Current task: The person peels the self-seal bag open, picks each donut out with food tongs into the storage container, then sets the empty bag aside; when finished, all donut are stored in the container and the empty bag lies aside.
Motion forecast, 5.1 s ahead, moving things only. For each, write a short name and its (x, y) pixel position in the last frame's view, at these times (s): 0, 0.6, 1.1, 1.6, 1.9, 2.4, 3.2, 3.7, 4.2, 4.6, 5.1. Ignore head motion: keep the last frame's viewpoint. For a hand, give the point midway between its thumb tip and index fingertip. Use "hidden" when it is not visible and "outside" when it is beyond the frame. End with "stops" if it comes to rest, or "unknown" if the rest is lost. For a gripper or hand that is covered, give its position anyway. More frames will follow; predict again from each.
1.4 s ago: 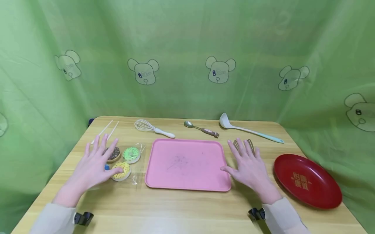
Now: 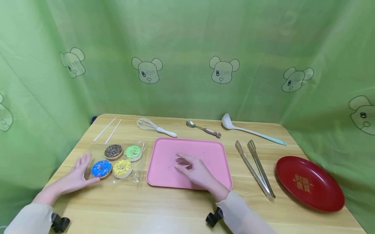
right hand: (185, 158) (152, 173) (143, 177) (148, 176) (152, 173) (156, 172) (146, 167) (152, 167) (158, 166) (153, 157) (149, 159)

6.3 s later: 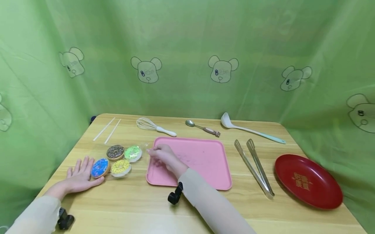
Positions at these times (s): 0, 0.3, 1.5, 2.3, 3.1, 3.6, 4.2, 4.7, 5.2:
right hand: (158, 151) (153, 152) (159, 148) (158, 148) (166, 148) (175, 145) (223, 154) (263, 157) (265, 158)

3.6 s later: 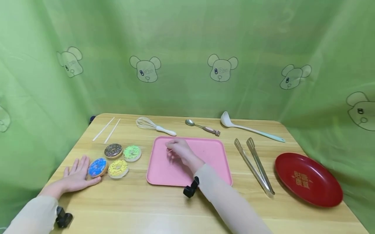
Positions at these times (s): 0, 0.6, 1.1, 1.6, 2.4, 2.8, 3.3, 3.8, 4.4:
metal food tongs: (255, 164) (255, 164) (255, 164) (254, 164) (254, 163) (254, 161) (247, 154) (221, 151) (182, 155)
left hand: (105, 166) (103, 165) (103, 165) (107, 161) (117, 156) (116, 157) (114, 153) (111, 149) (110, 148)
right hand: (175, 145) (223, 153) (263, 156) (265, 157) (262, 161) (265, 161) (259, 155) (232, 155) (197, 159)

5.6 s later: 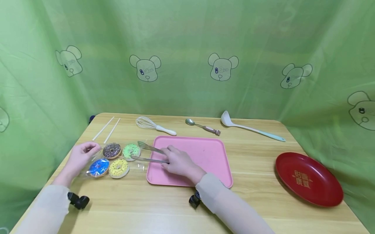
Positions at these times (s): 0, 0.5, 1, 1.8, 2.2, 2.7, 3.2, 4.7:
metal food tongs: (154, 154) (150, 154) (147, 153) (147, 153) (154, 154) (167, 157) (190, 160) (234, 160)
green frosted donut: (131, 152) (131, 152) (131, 152) (129, 149) (133, 150) (144, 151) (166, 152) (205, 149)
right hand: (170, 157) (167, 156) (164, 155) (163, 156) (169, 157) (182, 159) (205, 163) (247, 164)

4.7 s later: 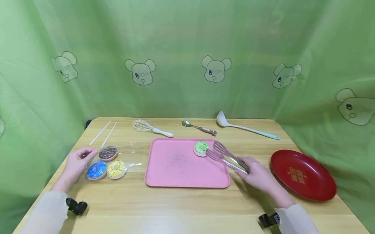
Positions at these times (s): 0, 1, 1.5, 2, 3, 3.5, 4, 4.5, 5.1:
metal food tongs: (230, 159) (172, 160) (163, 160) (152, 163) (136, 168) (133, 169) (135, 169) (148, 168) (179, 167)
yellow frosted donut: (117, 170) (117, 170) (117, 170) (117, 170) (109, 173) (108, 173) (109, 174) (123, 172) (151, 167)
right hand: (243, 162) (188, 161) (179, 161) (169, 163) (154, 166) (151, 167) (153, 167) (167, 167) (195, 167)

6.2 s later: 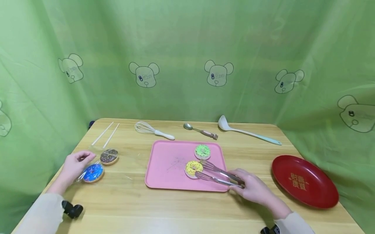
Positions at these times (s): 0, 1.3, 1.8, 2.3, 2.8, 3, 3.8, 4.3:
metal food tongs: (221, 175) (189, 168) (162, 171) (148, 169) (138, 166) (134, 166) (134, 163) (135, 159)
right hand: (236, 179) (204, 170) (178, 172) (163, 170) (153, 166) (150, 165) (148, 162) (150, 158)

